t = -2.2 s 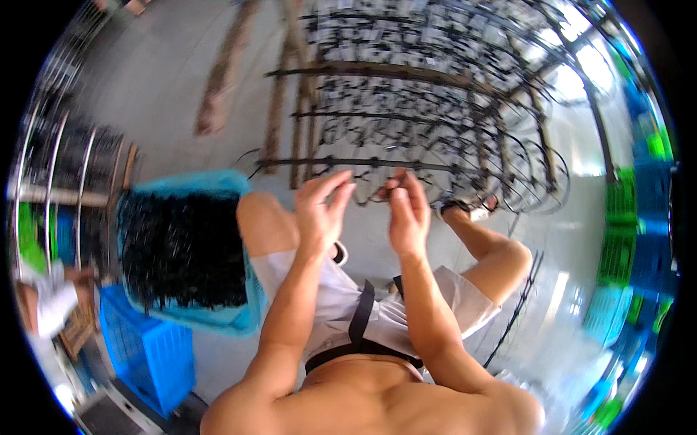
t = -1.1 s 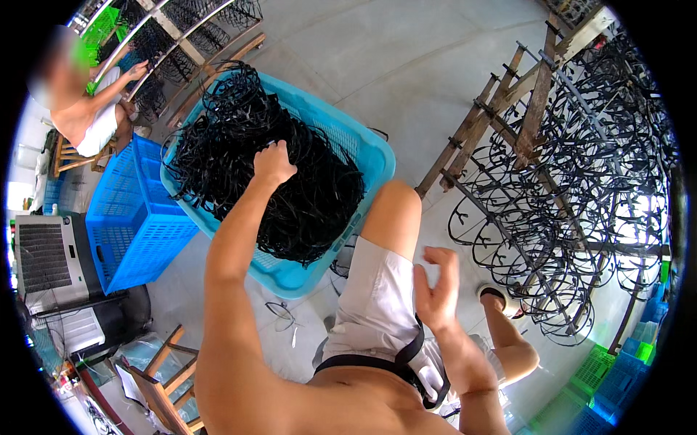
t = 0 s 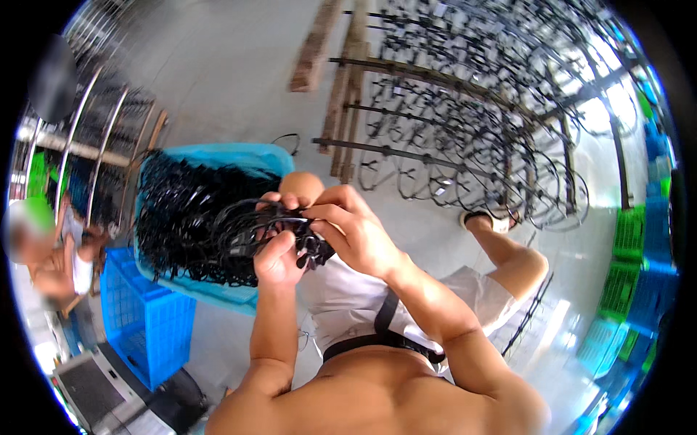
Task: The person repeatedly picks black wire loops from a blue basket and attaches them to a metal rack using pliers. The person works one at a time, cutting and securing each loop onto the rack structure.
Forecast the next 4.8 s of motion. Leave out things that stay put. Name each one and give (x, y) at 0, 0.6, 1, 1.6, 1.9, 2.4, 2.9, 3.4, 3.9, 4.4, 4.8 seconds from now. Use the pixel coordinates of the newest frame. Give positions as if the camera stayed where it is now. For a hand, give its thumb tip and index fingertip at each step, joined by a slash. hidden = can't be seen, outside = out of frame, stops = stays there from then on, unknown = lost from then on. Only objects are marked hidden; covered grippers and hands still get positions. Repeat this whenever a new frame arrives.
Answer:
bunch of black plastic loops: (267, 231) (294, 210) (329, 191) (328, 198) (335, 193) (328, 175) (334, 161) (292, 141) (214, 201) hidden hidden
metal hook rod filled with loops: (425, 160) (425, 160) (425, 160) (425, 160) (425, 160) (425, 160) (425, 160) (452, 170) (491, 180) (572, 26) (590, 19)
black plastic loop: hidden (467, 172) (410, 151) (408, 146) (409, 157) (409, 155) (409, 155) hidden hidden hidden hidden
left hand: (290, 235)/(276, 196) (361, 208)/(349, 188) (388, 188)/(381, 169) (386, 191)/(378, 174) (391, 183)/(378, 166) (387, 175)/(378, 167) (386, 171)/(376, 164) (319, 157)/(304, 150) (284, 145)/(249, 124) outside unknown
right hand: (318, 228)/(312, 217) (476, 196)/(472, 188) (407, 150)/(407, 151) (410, 141)/(404, 141) (403, 177)/(404, 165) (402, 173)/(412, 154) (400, 186)/(408, 162) (558, 220)/(571, 202) (600, 238)/(605, 238) unknown

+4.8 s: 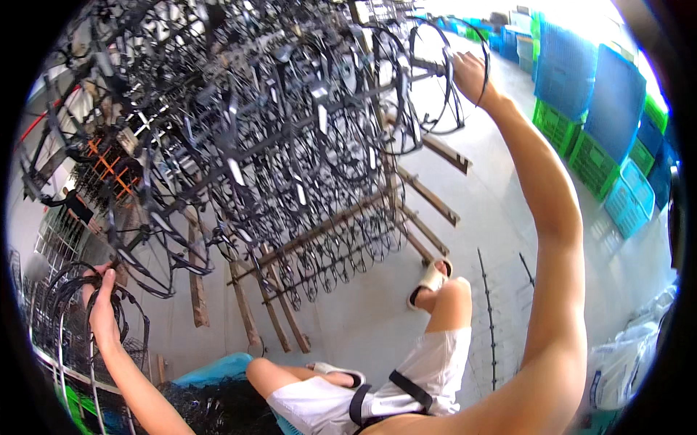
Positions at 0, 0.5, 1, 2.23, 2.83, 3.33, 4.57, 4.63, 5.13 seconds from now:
bunch of black plastic loops: (96, 299) (245, 384) (353, 331) (282, 375) (292, 390) (295, 390) (290, 400) (290, 400) (280, 395)
metal hook rod filled with loops: (278, 133) (287, 168) stops
metal rod with wire hooks: (509, 315) (509, 315) (485, 303) (365, 294) (356, 282) (356, 282) (327, 295) stops
left hand: (104, 274)/(102, 271) (252, 372)/(244, 363) (369, 334)/(365, 321) (297, 363)/(295, 359) (299, 381)/(294, 375) (287, 387)/(291, 370) (283, 410)/(293, 378) (268, 406)/(275, 370) (295, 397)/(278, 383)
right hand: (451, 68)/(449, 61) (524, 344)/(526, 345) (487, 373)/(492, 383) (490, 243)/(490, 246) (429, 220)/(427, 216) (438, 210)/(437, 204) (315, 403)/(305, 381) (314, 400)/(308, 387) (306, 373)/(300, 368)

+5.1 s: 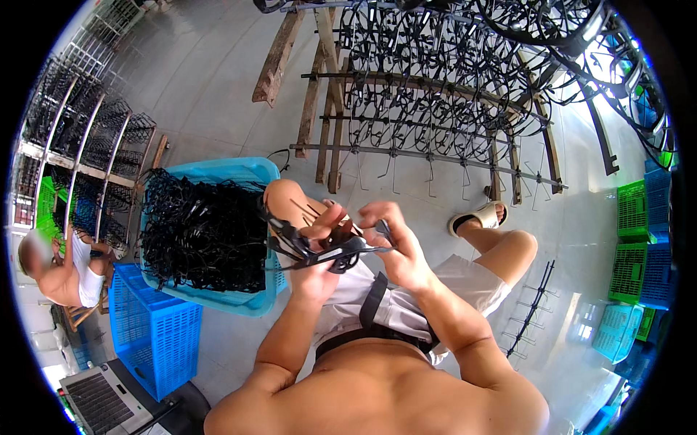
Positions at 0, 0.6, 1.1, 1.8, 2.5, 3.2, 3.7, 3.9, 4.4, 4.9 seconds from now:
bunch of black plastic loops: (316, 244) (260, 231) (305, 206) (300, 202) (303, 177) (282, 226) (271, 229) (296, 238) (339, 220) (336, 207)
black plastic loop: (354, 246) (375, 130) (335, 145) (332, 145) (330, 148) stops
black plastic loop: hidden hidden hidden hidden hidden hidden (398, 193) (415, 139) (373, 143) (372, 152)
left hand: (334, 257)/(324, 226) (317, 222)/(303, 197) (342, 194)/(338, 193) (339, 192)/(331, 185) (344, 182)/(341, 181) (304, 218)/(310, 198) (322, 228)/(322, 219) (350, 227)/(346, 213) (380, 198)/(378, 193) (380, 190)/(373, 179)
right hand: (368, 234)/(365, 222) (405, 132)/(393, 135) (335, 137)/(334, 139) (331, 143)/(333, 143) (335, 139)/(336, 144) (319, 232)/(319, 219) (424, 197)/(407, 199) (447, 128)/(428, 125) (371, 133)/(368, 134) (370, 143)/(372, 142)

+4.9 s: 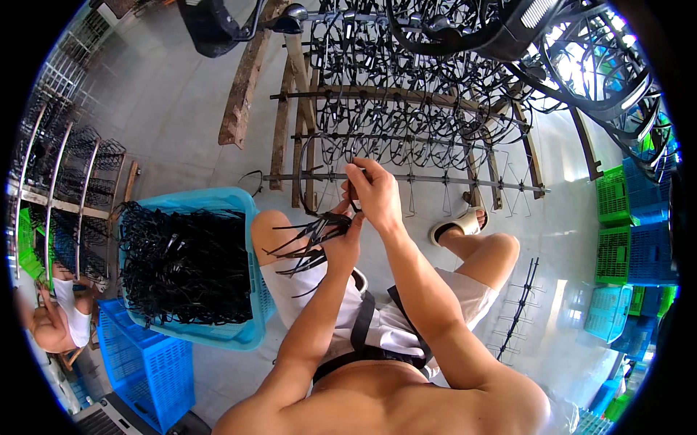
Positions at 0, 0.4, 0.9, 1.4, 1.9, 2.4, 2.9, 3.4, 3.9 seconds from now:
bunch of black plastic loops: (318, 236) (318, 228) (326, 244) (322, 242) (322, 242) (316, 223) (323, 228) (325, 230) (316, 262)
left hand: (362, 215)/(354, 204) (364, 209)/(362, 212) (371, 223)/(358, 207) (364, 217)/(356, 214) (365, 217)/(357, 214) (364, 210)/(362, 210) (365, 212)/(365, 213) (368, 213)/(365, 215) (312, 256)/(340, 219)
right hand: (349, 170)/(351, 166) (351, 165)/(353, 161) (351, 167)/(352, 168) (352, 161)/(351, 159) (353, 158)/(353, 156) (356, 168)/(356, 169) (349, 186)/(356, 175) (363, 141)/(353, 152) (356, 281)/(352, 258)

